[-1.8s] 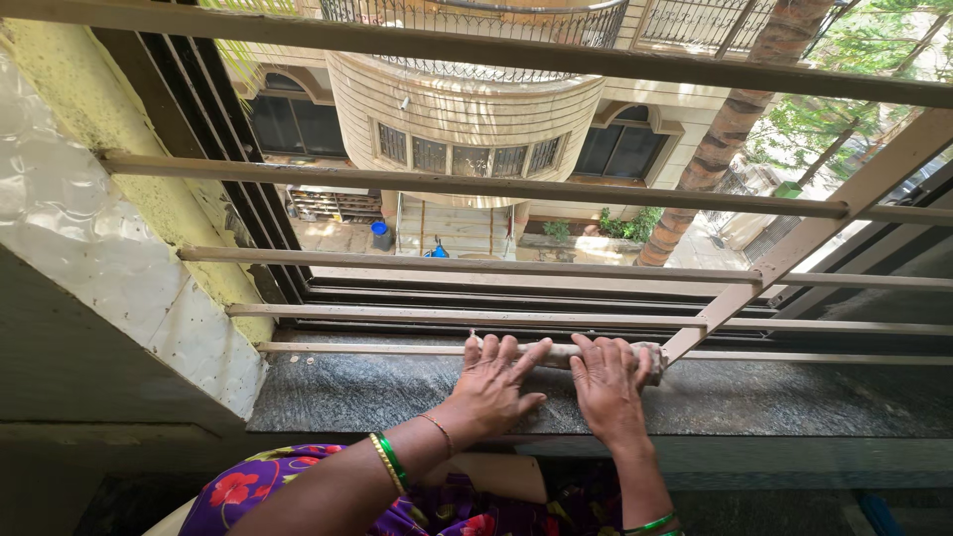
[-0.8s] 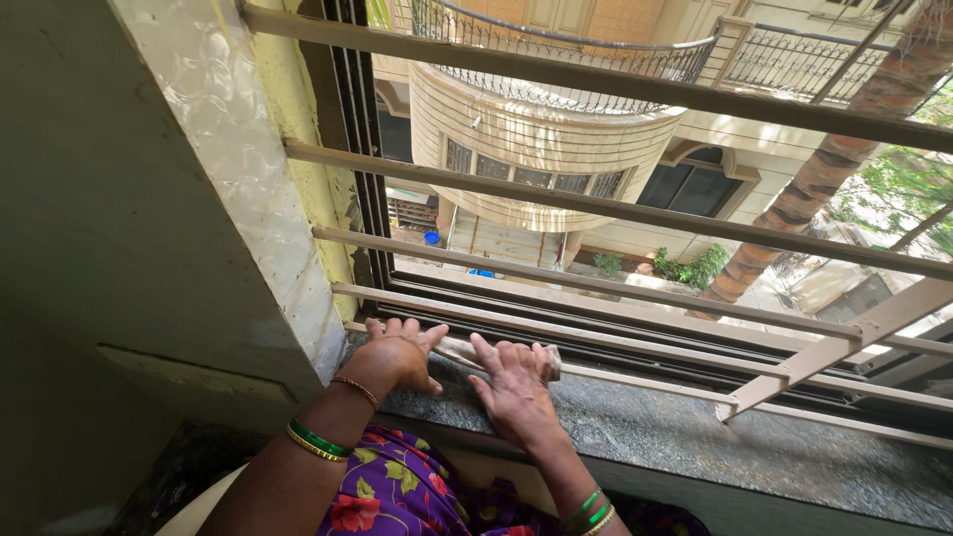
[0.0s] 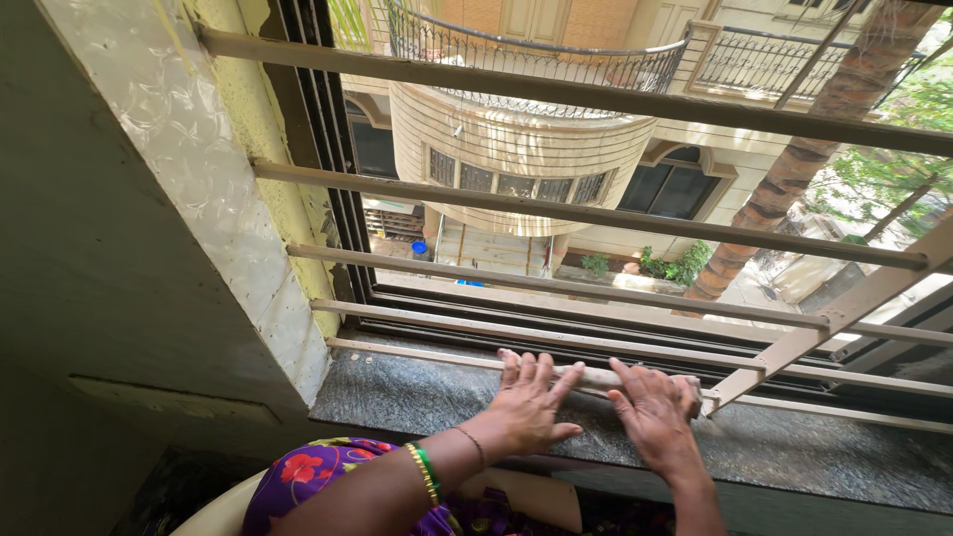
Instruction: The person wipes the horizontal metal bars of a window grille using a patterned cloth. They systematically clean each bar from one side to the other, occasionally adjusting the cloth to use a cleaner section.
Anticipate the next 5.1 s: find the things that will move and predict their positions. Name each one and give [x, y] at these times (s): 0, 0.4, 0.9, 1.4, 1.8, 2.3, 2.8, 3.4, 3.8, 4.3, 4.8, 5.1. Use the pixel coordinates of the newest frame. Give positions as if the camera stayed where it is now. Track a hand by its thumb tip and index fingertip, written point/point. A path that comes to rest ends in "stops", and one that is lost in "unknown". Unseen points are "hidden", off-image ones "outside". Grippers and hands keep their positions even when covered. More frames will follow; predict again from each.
beige polka-dot cloth: [599, 380] [638, 382] [602, 380] [569, 391] [571, 413] [565, 417] [541, 420] [529, 400] [552, 405] [563, 410] [567, 414] [560, 421]
left hand: [581, 431]/[578, 363] [595, 404]/[619, 368] [526, 362]/[535, 370] [511, 356]/[506, 359] [518, 375]/[523, 342] [523, 382]/[541, 377] [520, 325]/[525, 323] [481, 308]/[486, 302] [491, 325]/[490, 315] [490, 361]/[495, 362] [475, 391]/[487, 386] [450, 421]/[466, 414]
right hand: [615, 397]/[614, 364] [643, 401]/[657, 368] [617, 405]/[619, 367] [604, 394]/[593, 374] [606, 394]/[597, 380] [610, 392]/[601, 378] [653, 424]/[637, 409] [658, 394]/[647, 386] [659, 372]/[653, 360] [666, 393]/[665, 381] [659, 437]/[653, 421] [664, 482]/[641, 459]

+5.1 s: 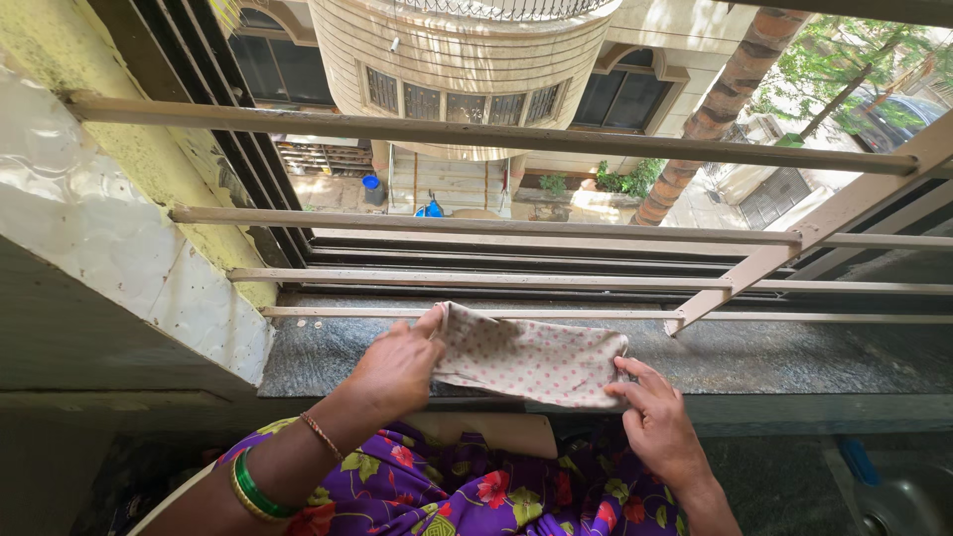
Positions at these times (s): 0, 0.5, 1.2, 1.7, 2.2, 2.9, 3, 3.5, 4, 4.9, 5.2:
beige polka-dot cloth: [529, 359] [530, 358] [559, 352] [500, 265] [459, 223] [444, 223] [444, 219] [372, 218] [384, 221] [572, 228] [624, 227]
left hand: [414, 374]/[431, 363] [450, 326]/[455, 305] [447, 307]/[447, 301] [337, 200]/[314, 168] [322, 159]/[303, 138] [456, 228]/[415, 206] [443, 230]/[392, 213] [339, 196]/[297, 213] [365, 232]/[297, 228] [553, 232]/[507, 223] [606, 232]/[558, 227]
right hand: [632, 404]/[609, 385] [602, 342]/[623, 331] [674, 346]/[684, 330] [655, 236]/[681, 216] [582, 181]/[603, 160] [444, 236]/[476, 214] [441, 235]/[482, 223] [368, 238]/[414, 228] [386, 239]/[433, 230] [593, 233]/[632, 227] [644, 232]/[684, 229]

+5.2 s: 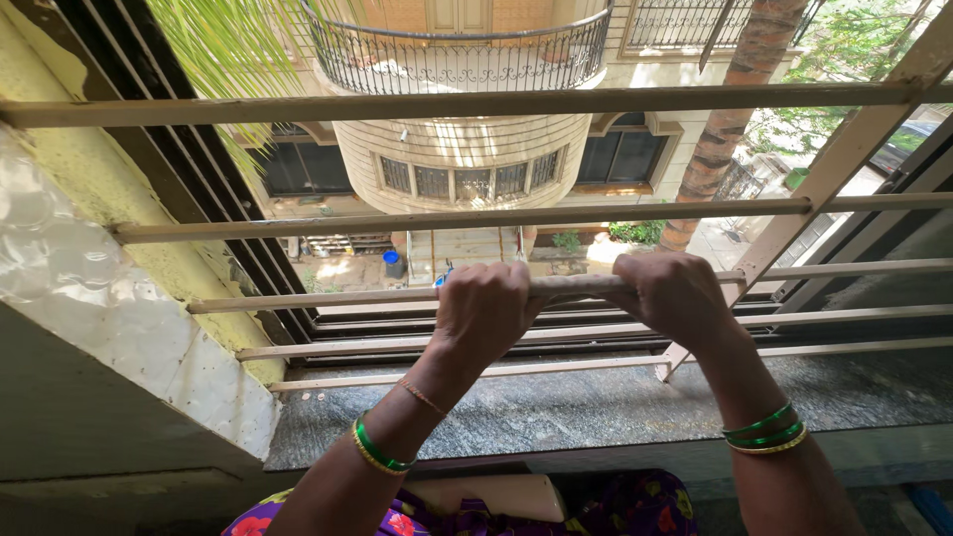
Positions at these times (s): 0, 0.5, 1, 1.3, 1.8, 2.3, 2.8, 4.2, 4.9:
beige polka-dot cloth: [573, 289] [624, 280] [638, 278] [588, 285] [435, 294] [310, 301] [289, 300] [591, 274] [611, 294]
left hand: [555, 295]/[512, 295] [589, 279]/[574, 288] [619, 278]/[607, 283] [566, 278]/[561, 287] [416, 288]/[409, 298] [296, 286]/[284, 294] [278, 282]/[267, 296] [574, 303]/[579, 258] [549, 296]/[558, 270]
right hand: [594, 291]/[630, 285] [630, 281]/[658, 274] [639, 264]/[648, 270] [588, 263]/[602, 286] [442, 283]/[448, 290] [322, 291]/[329, 294] [306, 296]/[305, 294] [603, 286]/[601, 269] [691, 293]/[687, 251]

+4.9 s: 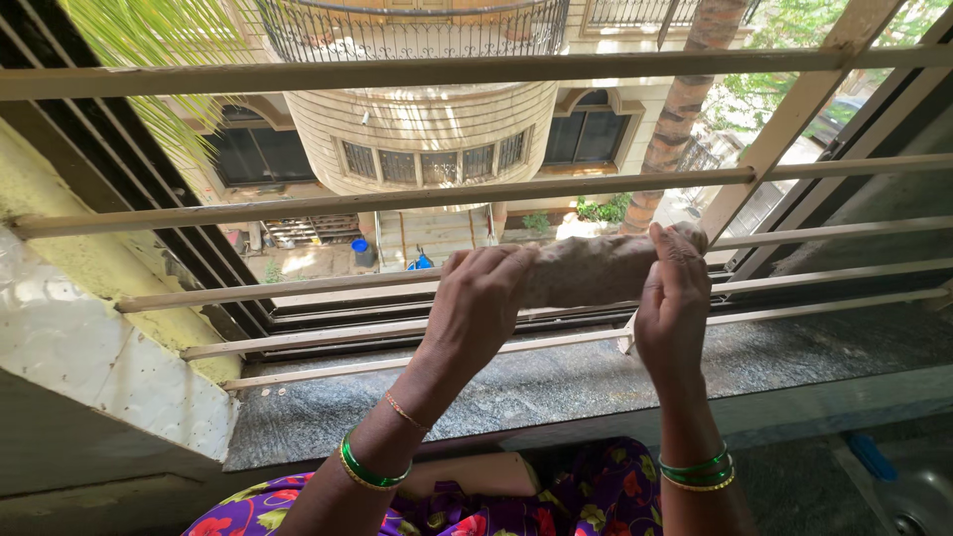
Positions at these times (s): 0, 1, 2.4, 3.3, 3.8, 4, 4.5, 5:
beige polka-dot cloth: [584, 271] [548, 218] [660, 184] [539, 218] [334, 221] [279, 225] [258, 240] [386, 225]
left hand: [523, 276]/[531, 249] [434, 195]/[438, 167] [654, 172]/[623, 185] [475, 203]/[454, 207] [229, 199]/[232, 222] [149, 198]/[174, 219] [161, 203]/[157, 219] [356, 204]/[321, 213]
right hand: [659, 267]/[655, 226] [654, 195]/[651, 192] [670, 151]/[670, 176] [502, 178]/[518, 205] [267, 195]/[306, 211] [207, 201]/[242, 212] [243, 224]/[290, 206] [408, 208]/[447, 207]

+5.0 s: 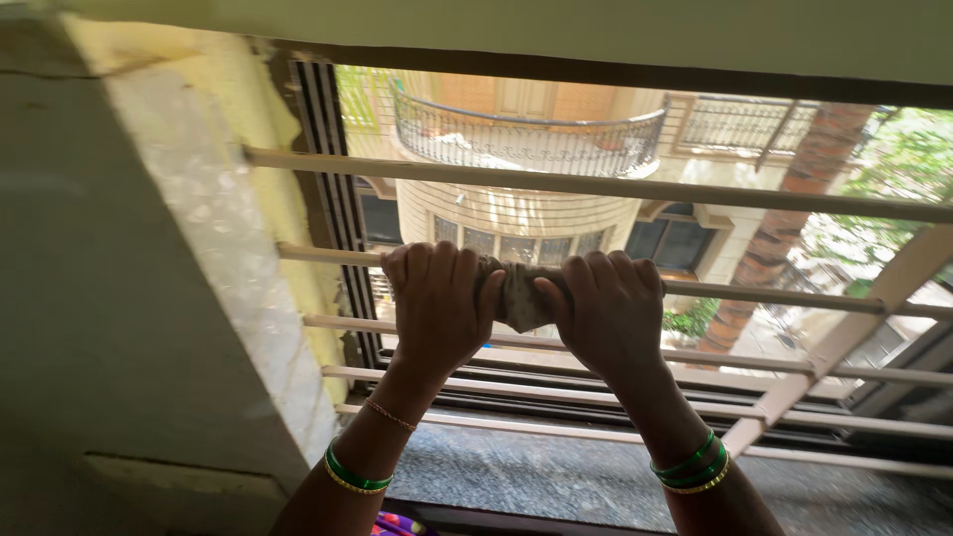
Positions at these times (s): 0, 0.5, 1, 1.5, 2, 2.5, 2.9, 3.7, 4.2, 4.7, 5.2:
beige polka-dot cloth: [520, 290] [695, 296] [775, 300] [713, 294] [495, 287] [359, 265] [379, 282] [417, 214] [408, 189] [387, 179] [370, 181]
left hand: [503, 271]/[472, 274] [690, 282]/[665, 290] [763, 295]/[747, 285] [685, 296]/[683, 280] [481, 277]/[463, 282] [350, 258]/[347, 255] [344, 270]/[344, 257] [308, 204]/[310, 177] [326, 190]/[321, 127] [339, 148]/[328, 170] [339, 160]/[334, 178]
right hand: [538, 279]/[569, 283] [695, 275]/[711, 288] [781, 273]/[780, 286] [722, 287]/[731, 276] [499, 296]/[516, 264] [371, 286]/[368, 254] [402, 278]/[412, 254] [491, 222]/[495, 207] [462, 185]/[468, 151] [373, 167]/[417, 189] [368, 190]/[385, 188]

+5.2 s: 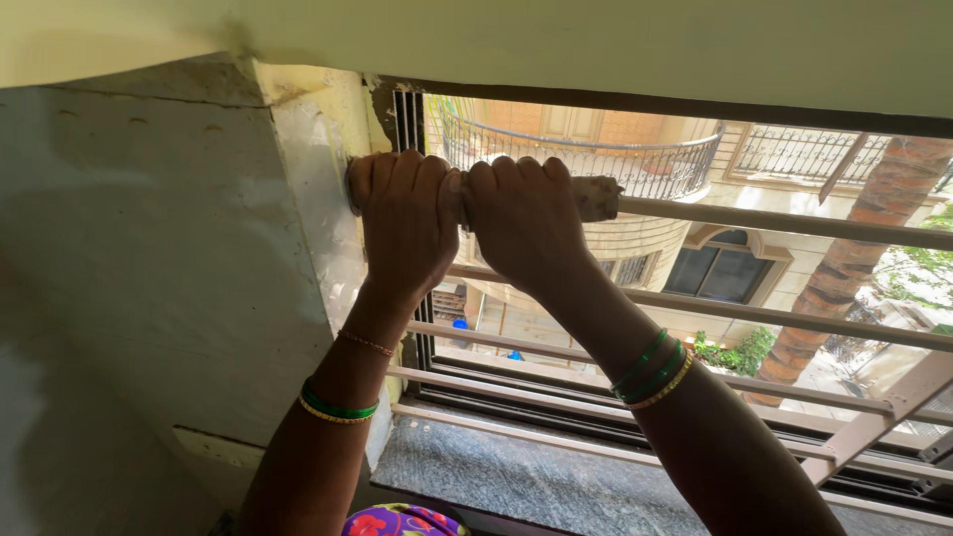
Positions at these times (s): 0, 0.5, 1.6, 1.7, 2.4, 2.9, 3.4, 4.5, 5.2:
beige polka-dot cloth: [476, 192] [643, 208] [934, 239] [909, 242] [582, 207] [461, 179] [521, 200] outside [769, 233]
left hand: [456, 172]/[446, 189] [643, 199]/[616, 197] outside/[923, 256] outside/[894, 250] [593, 232]/[560, 197] [443, 187]/[432, 161] [531, 210]/[493, 173] outside [785, 270]/[744, 214]
right hand: [471, 200]/[487, 199] [641, 206]/[658, 213] [927, 252]/[931, 239] [896, 245]/[906, 240] [564, 203]/[581, 209] [433, 186]/[453, 182] [515, 216]/[528, 174] [939, 256]/outside [742, 249]/[769, 219]

